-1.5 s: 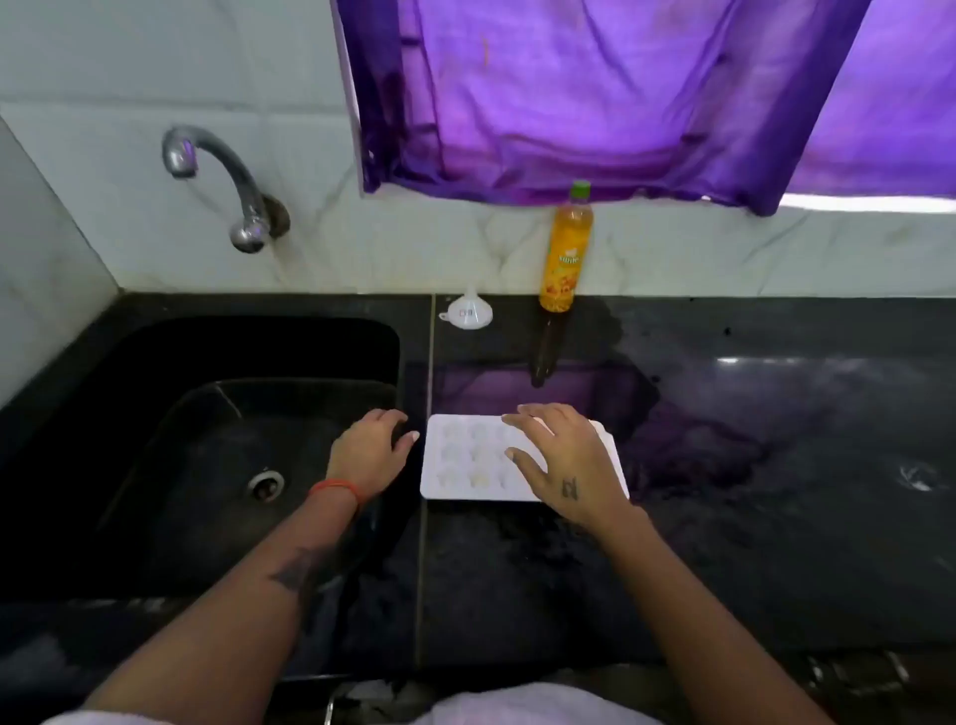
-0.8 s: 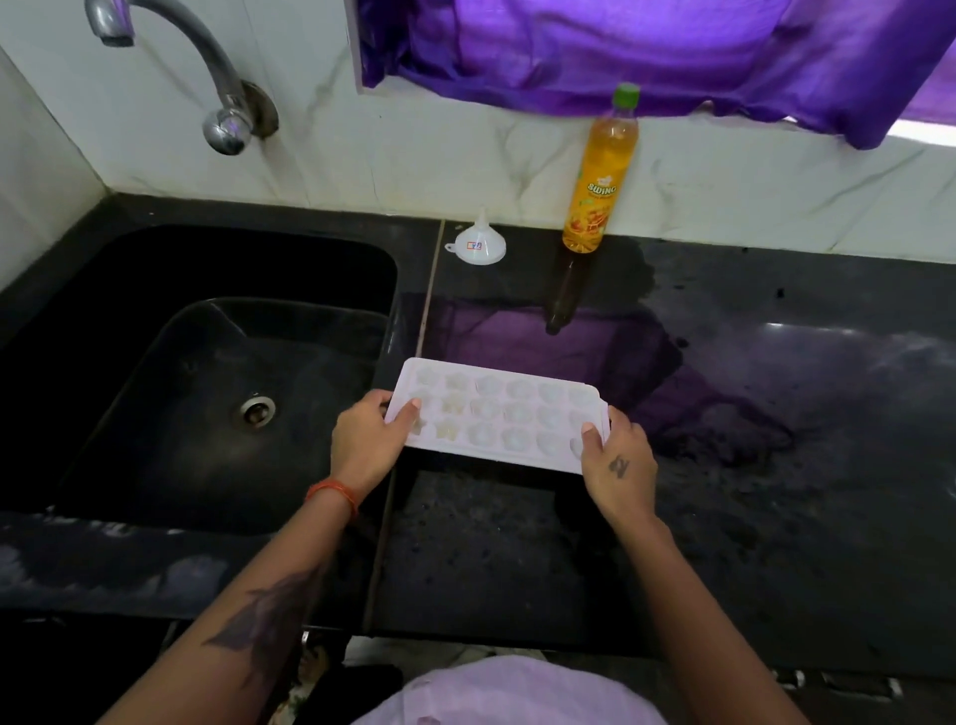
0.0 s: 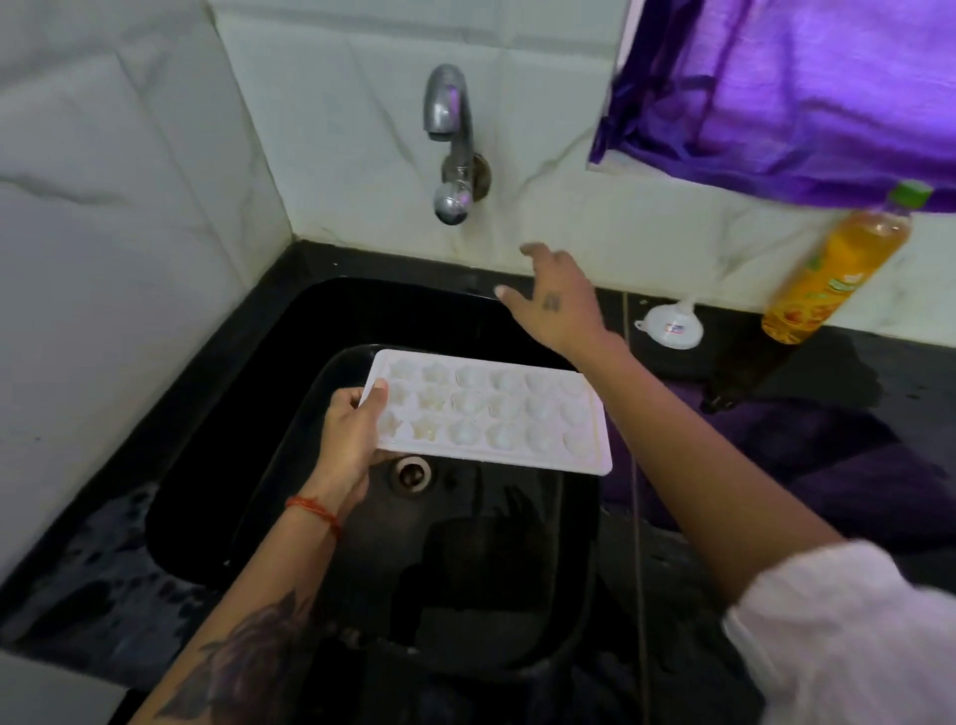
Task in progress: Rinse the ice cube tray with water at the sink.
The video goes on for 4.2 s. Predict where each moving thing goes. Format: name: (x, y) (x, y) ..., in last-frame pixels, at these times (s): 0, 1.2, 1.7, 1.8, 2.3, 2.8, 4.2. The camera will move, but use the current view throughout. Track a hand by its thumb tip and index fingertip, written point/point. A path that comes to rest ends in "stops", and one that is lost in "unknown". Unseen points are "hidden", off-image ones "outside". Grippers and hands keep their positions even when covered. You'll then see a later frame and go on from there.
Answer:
white ice cube tray: (487, 413) (444, 384) (464, 364) (470, 364) (454, 346) (416, 333) (393, 331)
left hand: (379, 379)/(378, 391) (342, 353)/(352, 365) (371, 334)/(392, 338) (385, 327)/(407, 329) (375, 324)/(383, 320) (361, 374)/(372, 377) (275, 323)/(321, 355)
right hand: (500, 287)/(525, 248) (525, 380)/(524, 380) (555, 395)/(549, 357) (571, 400)/(558, 357) (533, 351)/(559, 323) (452, 291)/(470, 258) (458, 340)/(477, 304)

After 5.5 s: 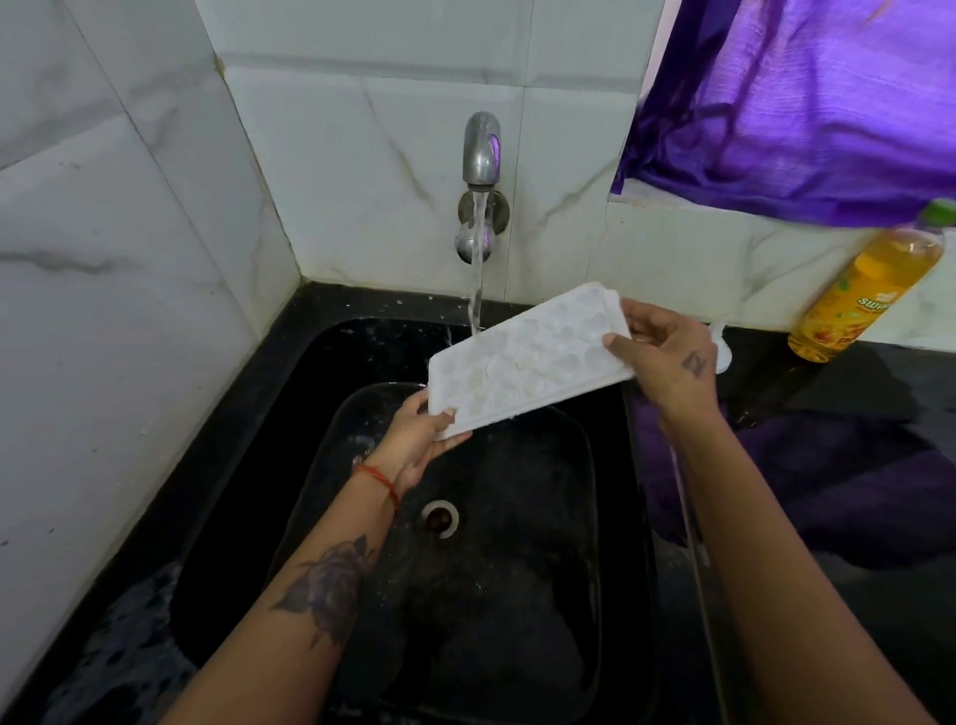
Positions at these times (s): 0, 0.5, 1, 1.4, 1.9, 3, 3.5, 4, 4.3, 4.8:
white ice cube tray: (530, 360) (544, 380) (405, 385) (470, 378) (465, 366) (436, 405) (473, 425) (488, 428) (493, 419) (491, 480)
left hand: (454, 417)/(447, 393) (453, 363)/(460, 338) (299, 392)/(303, 380) (375, 406)/(379, 390) (374, 356)/(372, 334) (343, 400)/(345, 392) (377, 434)/(381, 424) (413, 481)/(391, 433) (404, 468)/(389, 420) (413, 538)/(393, 466)
right hand: (605, 339)/(615, 305) (622, 426)/(642, 404) (489, 396)/(502, 366) (556, 369)/(561, 336) (554, 402)/(567, 378) (474, 242)/(480, 275) (556, 411)/(562, 393) (560, 415)/(555, 387) (587, 418)/(588, 403) (604, 489)/(593, 479)

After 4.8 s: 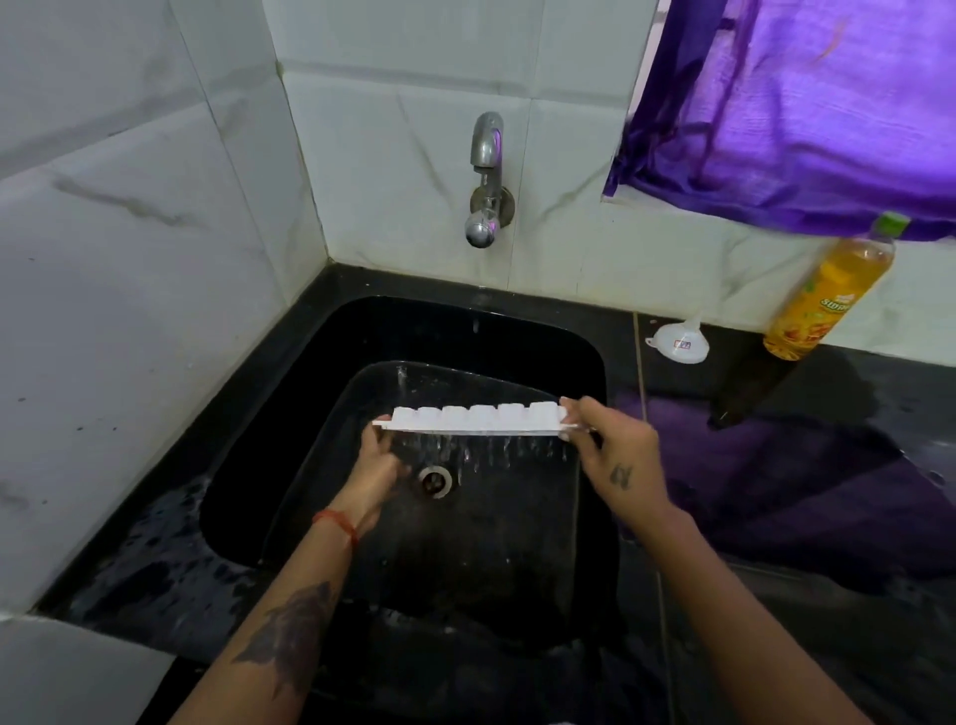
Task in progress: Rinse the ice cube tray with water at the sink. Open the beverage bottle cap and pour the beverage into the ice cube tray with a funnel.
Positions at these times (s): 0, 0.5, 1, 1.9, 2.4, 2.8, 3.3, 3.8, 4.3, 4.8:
white ice cube tray: (478, 419) (473, 411) (622, 445) (833, 578) stops
orange beverage bottle: (829, 293) (829, 293) (829, 293) (829, 293) (830, 292) (845, 314) (917, 431) (954, 437) stops
green bottle cap: (890, 226) (890, 226) (890, 226) (890, 226) (890, 224) (925, 245) outside outside outside outside
left hand: (409, 468)/(397, 410) (403, 470)/(387, 397) (517, 437)/(502, 403) (800, 488)/(776, 444) (828, 477)/(779, 425) (803, 474)/(777, 423) (888, 486)/(850, 404) outside/(942, 360) outside outside/(955, 384)
right hand: (573, 430)/(562, 416) (574, 425)/(568, 421) (719, 440)/(735, 422) (931, 512)/(929, 503) (817, 293)/(861, 278) (835, 313)/(869, 305) (897, 439)/(953, 405) outside outside outside

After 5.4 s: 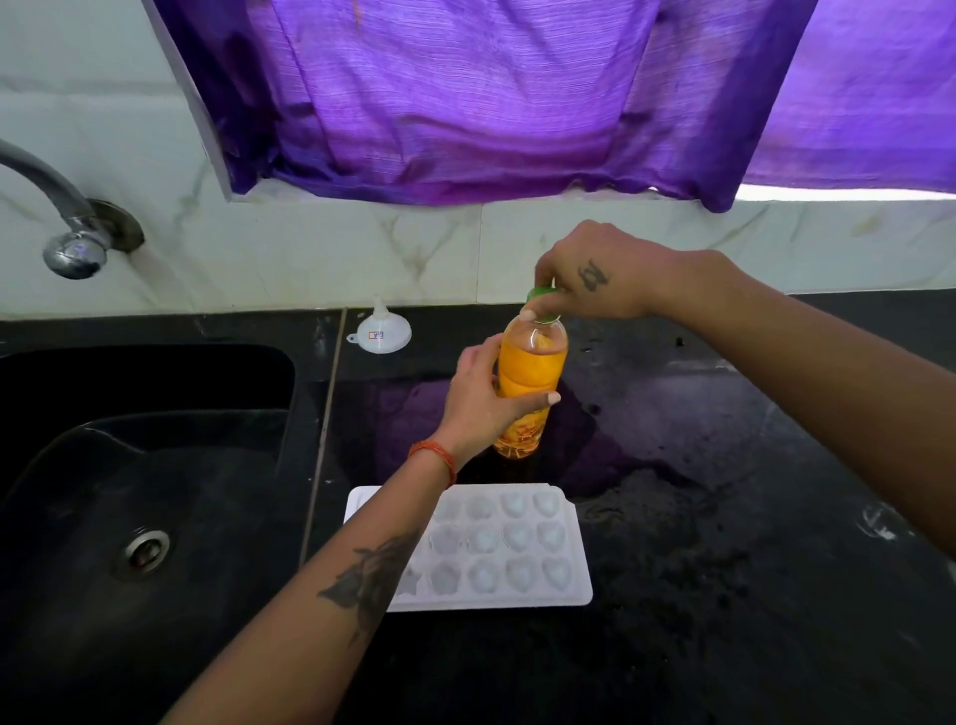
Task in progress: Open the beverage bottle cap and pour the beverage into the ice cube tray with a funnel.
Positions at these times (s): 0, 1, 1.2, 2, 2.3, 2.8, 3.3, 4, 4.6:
orange beverage bottle: (529, 383) (530, 376) (531, 374) (533, 371) (534, 373) (532, 357) (523, 342) (503, 362) (428, 395)
green bottle cap: (542, 297) (542, 296) (545, 298) (604, 282) (588, 469) hidden hidden (570, 469) hidden
small white funnel: (382, 332) (382, 332) (382, 332) (382, 332) (382, 332) (382, 332) (381, 336) (379, 373) (357, 411)
left hand: (563, 394)/(524, 336) (566, 394)/(522, 344) (557, 396)/(529, 342) (547, 399)/(519, 334) (529, 420)/(510, 363) (417, 339)/(421, 294) (371, 313)/(379, 311) (367, 403)/(358, 331) (364, 417)/(338, 359)
right hand: (516, 300)/(532, 283) (520, 309)/(536, 296) (545, 304)/(517, 299) (584, 307)/(582, 265) (571, 486)/(572, 459) (487, 394)/(560, 310) (486, 383)/(544, 334) (470, 386)/(513, 323) (402, 418)/(436, 325)

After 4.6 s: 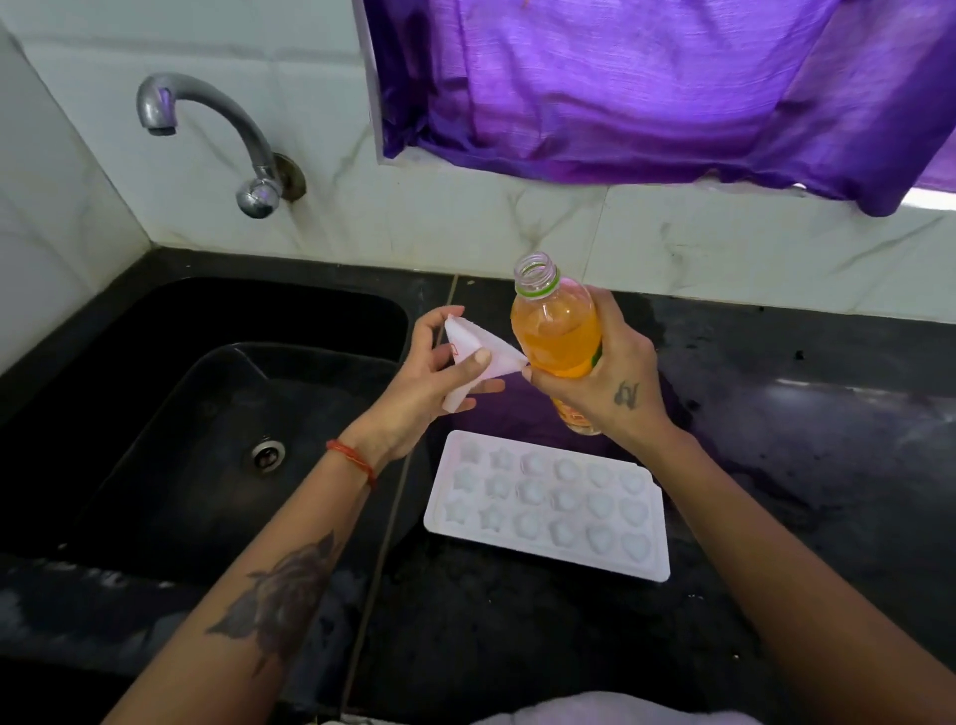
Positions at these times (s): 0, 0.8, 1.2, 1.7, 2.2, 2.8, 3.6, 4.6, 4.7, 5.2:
orange beverage bottle: (562, 341) (594, 391) (588, 401) (584, 407) (584, 408) (589, 407) (619, 419) (657, 433) stops
small white funnel: (478, 356) (467, 430) (462, 436) (468, 437) (471, 437) (475, 428) (509, 442) (551, 450) stops
left hand: (488, 359)/(468, 307) (485, 464)/(461, 383) (474, 473)/(462, 391) (464, 464)/(464, 388) (463, 465)/(470, 387) (464, 449)/(472, 374) (488, 469)/(505, 390) (514, 468)/(535, 391) stops
right hand: (521, 366)/(565, 286) (559, 421)/(597, 344) (571, 434)/(584, 360) (567, 431)/(566, 365) (561, 427)/(556, 362) (568, 432)/(570, 364) (597, 439)/(594, 372) (635, 456)/(634, 384) stops

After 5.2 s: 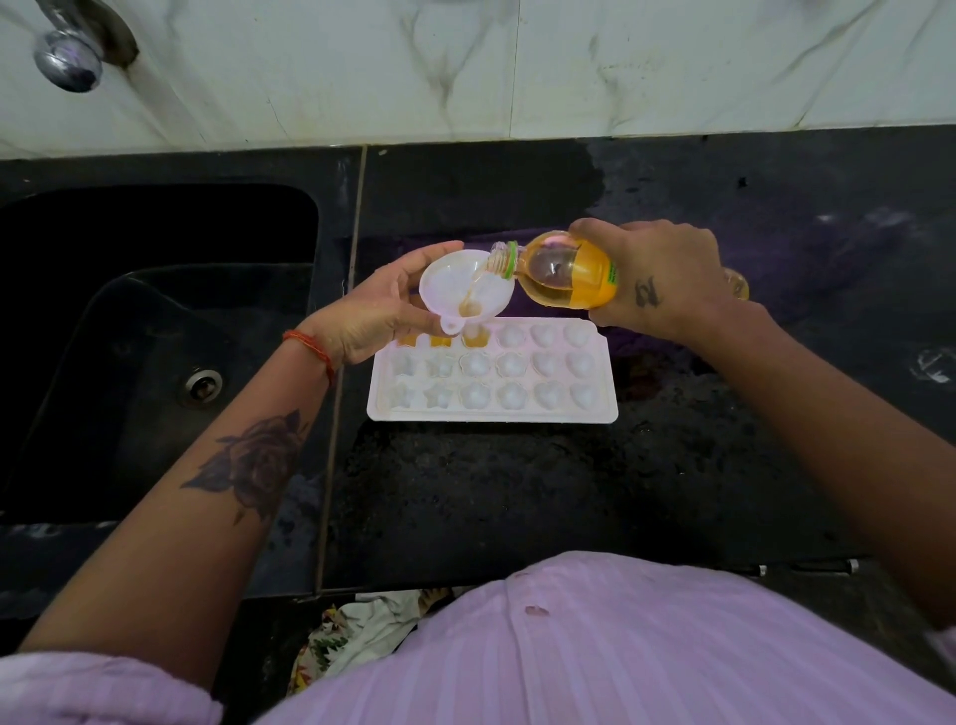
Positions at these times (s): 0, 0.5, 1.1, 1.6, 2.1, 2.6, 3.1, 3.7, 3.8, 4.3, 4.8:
orange beverage bottle: (597, 272) (621, 274) (645, 280) (647, 279) (682, 284) (684, 282) (708, 284) (732, 292) (730, 291) (696, 281) (589, 275)
small white funnel: (466, 288) (493, 280) (508, 289) (519, 277) (545, 290) (546, 288) (574, 286) (586, 289) (585, 288) (563, 271) (463, 281)
left hand: (454, 338)/(468, 257) (478, 331)/(494, 248) (488, 337)/(510, 256) (498, 326)/(521, 244) (523, 336)/(547, 257) (524, 333)/(548, 256) (549, 332)/(576, 257) (567, 336)/(588, 259) (565, 334)/(589, 257) (543, 322)/(562, 242) (454, 338)/(463, 247)
right hand: (577, 305)/(570, 223) (599, 307)/(599, 224) (621, 303)/(615, 227) (619, 317)/(626, 223) (657, 307)/(659, 226) (658, 313)/(659, 229) (684, 315)/(688, 229) (695, 309)/(708, 233) (697, 313)/(707, 235) (663, 319)/(677, 215) (569, 320)/(560, 220)

